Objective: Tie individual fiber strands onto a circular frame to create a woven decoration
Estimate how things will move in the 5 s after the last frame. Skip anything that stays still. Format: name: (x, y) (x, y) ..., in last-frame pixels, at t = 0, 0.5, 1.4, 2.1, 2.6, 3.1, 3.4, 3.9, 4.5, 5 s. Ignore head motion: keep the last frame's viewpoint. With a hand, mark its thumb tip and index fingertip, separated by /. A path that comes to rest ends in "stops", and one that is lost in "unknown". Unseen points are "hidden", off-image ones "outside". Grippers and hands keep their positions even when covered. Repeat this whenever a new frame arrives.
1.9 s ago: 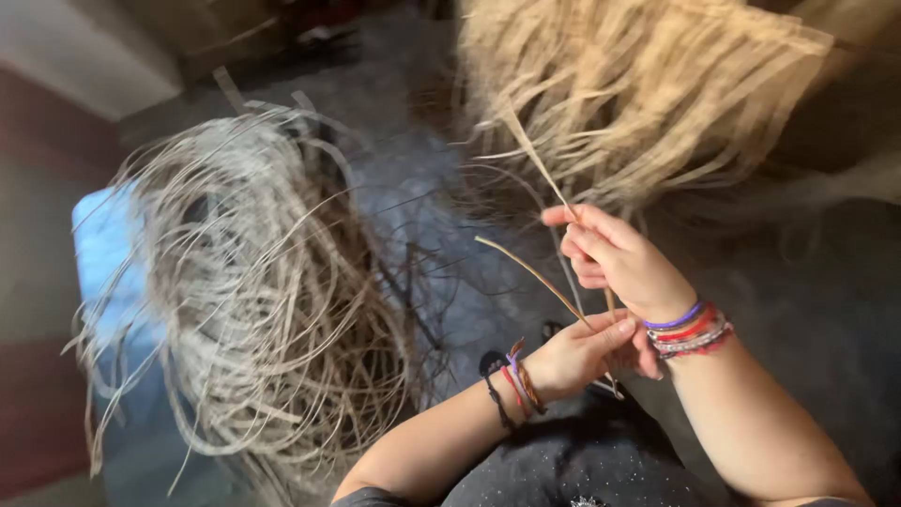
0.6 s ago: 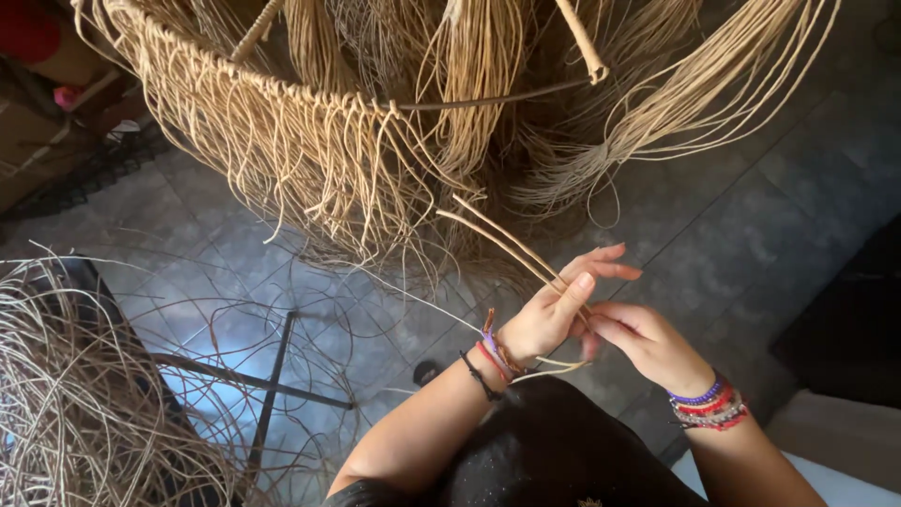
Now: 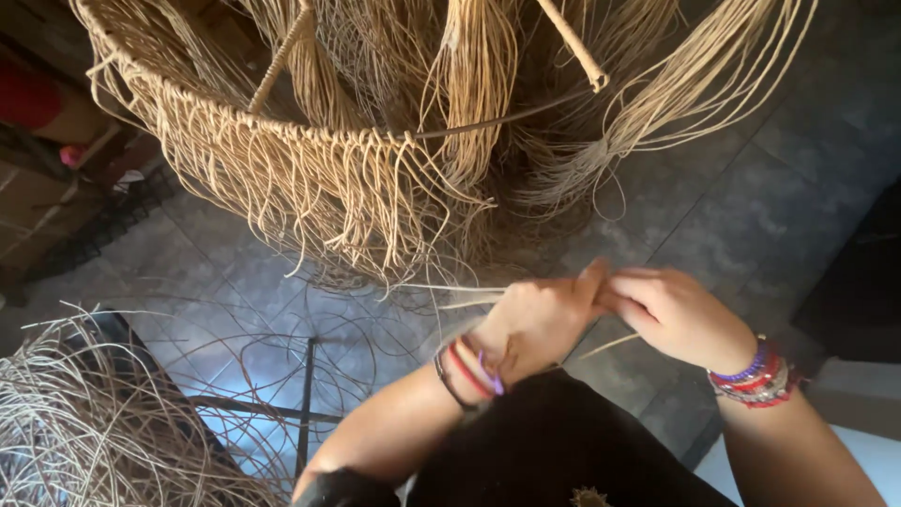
tan fiber strand: (594, 303) (590, 278) (603, 336) (664, 342) (585, 313) (533, 298) (507, 269) (513, 122) (525, 133) (546, 127)
left hand: (611, 312)/(600, 268) (465, 280)/(449, 282) (500, 353)/(520, 317) (626, 379)/(604, 331) (516, 325)/(502, 329) (499, 305)/(492, 304) (469, 280)/(470, 279) (488, 216)/(495, 205) (521, 181)/(512, 191) (538, 113)/(522, 104)
right hand: (607, 305)/(598, 310) (725, 288)/(715, 308) (667, 345)/(665, 361) (711, 360)/(709, 368) (667, 326)/(644, 309) (579, 303)/(556, 286) (549, 274)/(541, 277) (580, 114)/(560, 102) (552, 154)/(540, 124) (550, 152)/(552, 145)

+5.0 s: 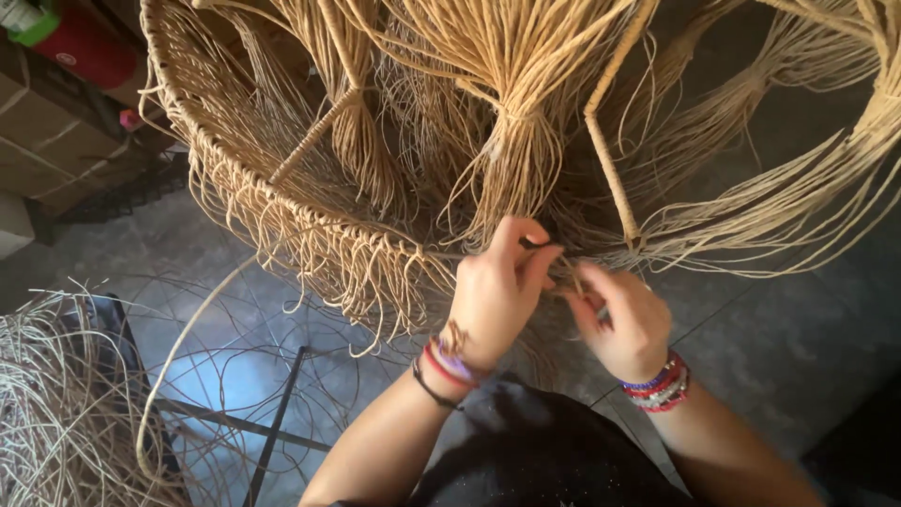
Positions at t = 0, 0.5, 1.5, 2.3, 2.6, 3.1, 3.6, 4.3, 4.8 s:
tan fiber strand: (563, 268) (540, 263) (537, 271) (528, 291) (530, 288) (526, 290) (521, 290) (515, 288) (504, 291)
left hand: (556, 256)/(542, 243) (540, 312)/(549, 291) (540, 309)/(539, 300) (543, 370)/(535, 374) (525, 351)/(513, 368) (527, 331)/(520, 350) (531, 320)/(528, 338) (532, 336)/(513, 336) (518, 319)/(501, 340)
right hand: (563, 289)/(566, 283) (562, 293)/(554, 288) (550, 311)/(554, 305) (549, 304)/(542, 299) (545, 299)/(538, 294) (541, 308)/(532, 303) (539, 302)/(531, 300) (525, 299)/(525, 300) (522, 297)/(516, 300)

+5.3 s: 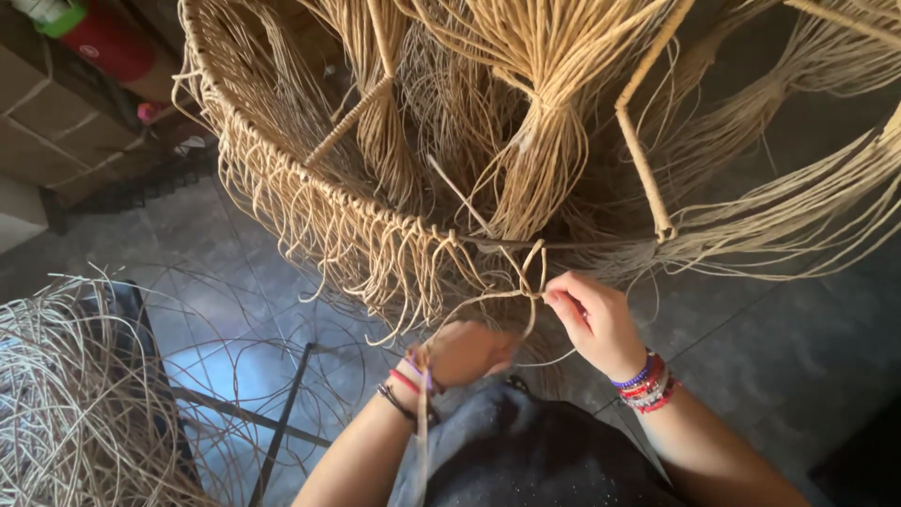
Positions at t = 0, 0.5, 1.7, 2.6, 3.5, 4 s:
tan fiber strand: (529, 289) (519, 290) (513, 280) (504, 278) (432, 264) (426, 285)
left hand: (518, 351)/(509, 351) (531, 333)/(515, 325) (466, 183)/(483, 206) (461, 182)/(475, 193) (434, 316)/(443, 343) (395, 378)/(426, 385)
right hand: (550, 293)/(546, 300) (534, 299)/(534, 313) (536, 320)/(523, 333) (532, 331)/(519, 340) (519, 266)/(526, 256) (493, 287)/(491, 252)

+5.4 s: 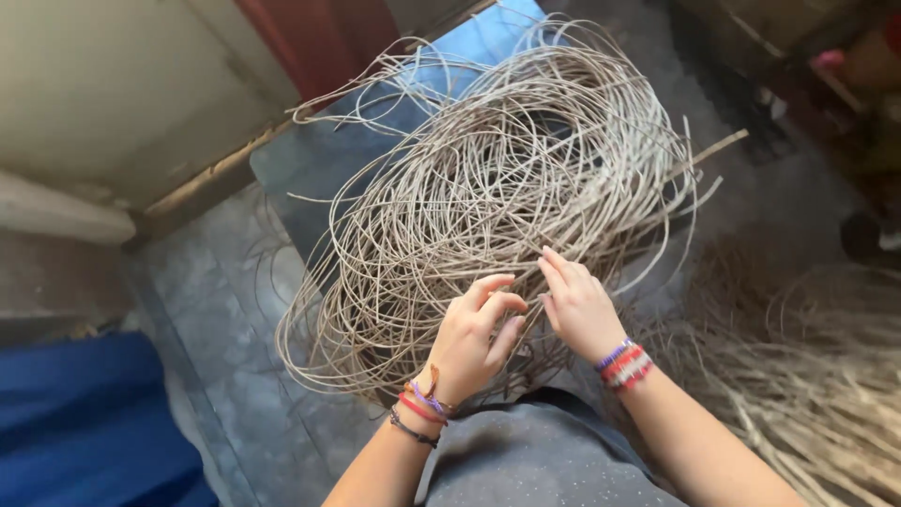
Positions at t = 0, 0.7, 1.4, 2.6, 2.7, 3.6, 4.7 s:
tan fiber strand: hidden (522, 299) (622, 504) outside outside outside outside
left hand: (520, 321)/(523, 310) (518, 307)/(552, 306) outside outside outside outside outside
right hand: (542, 299)/(541, 264) (522, 312)/(512, 298) (619, 494)/(589, 457) outside outside outside outside

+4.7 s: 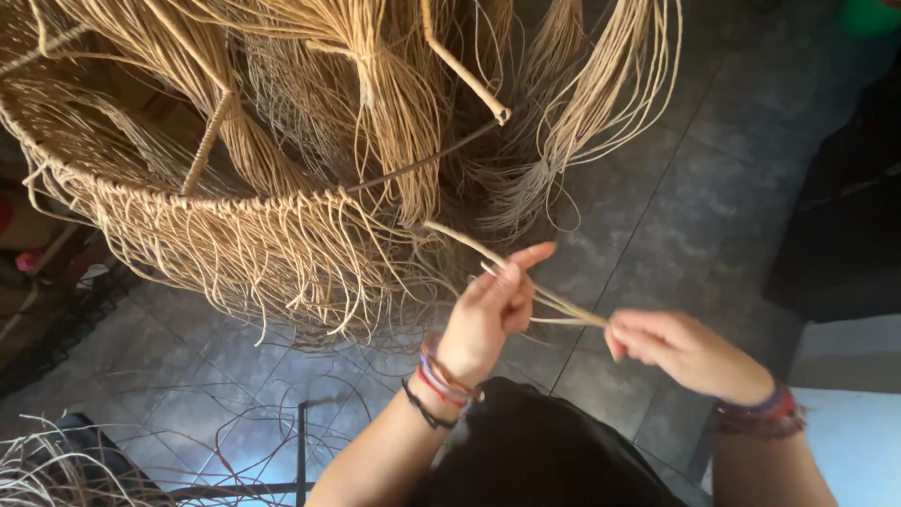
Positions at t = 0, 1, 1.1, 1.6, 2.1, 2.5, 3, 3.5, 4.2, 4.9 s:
tan fiber strand: (563, 307) (568, 292) (574, 243) (550, 313) (531, 299) (527, 323) (501, 298) (483, 307) (477, 324) (446, 311)
left hand: (519, 269)/(548, 262) (592, 335)/(601, 354) (573, 327)/(592, 329) (501, 287)/(541, 268) (471, 273)/(498, 294) (538, 334)/(507, 271) (444, 331)/(413, 273) (419, 355)/(406, 338) (471, 340)/(457, 344) (416, 341)/(407, 327)
right hand: (617, 327)/(619, 360) (566, 260)/(534, 244) (577, 257)/(552, 274) (586, 320)/(607, 350) (559, 310)/(546, 309) (539, 319)/(532, 323) (566, 290)/(555, 293) (536, 295)/(530, 300) (488, 320)/(490, 327) (481, 307)/(490, 314)

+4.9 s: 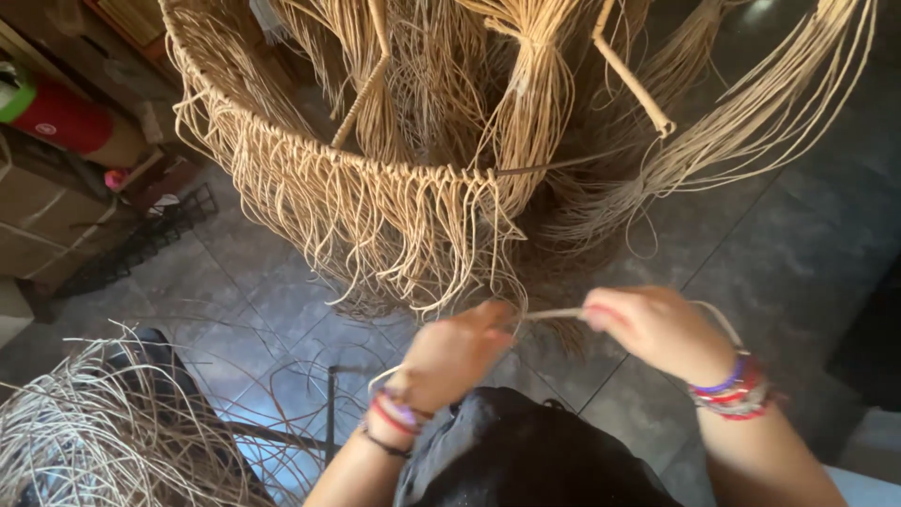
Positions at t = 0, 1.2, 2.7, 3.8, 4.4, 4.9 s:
tan fiber strand: (552, 314) (568, 216) (600, 176) (570, 203) (565, 204) (567, 211)
left hand: (518, 338)/(507, 321) (513, 240)/(516, 252) (599, 165)/(588, 165) (601, 246)/(609, 256) (594, 237)/(596, 246) (585, 282)/(563, 292)
right hand: (590, 318)/(596, 327) (643, 200)/(632, 205) (609, 196)/(603, 189) (602, 209)/(587, 204) (593, 214)/(581, 204) (594, 215)/(582, 207)

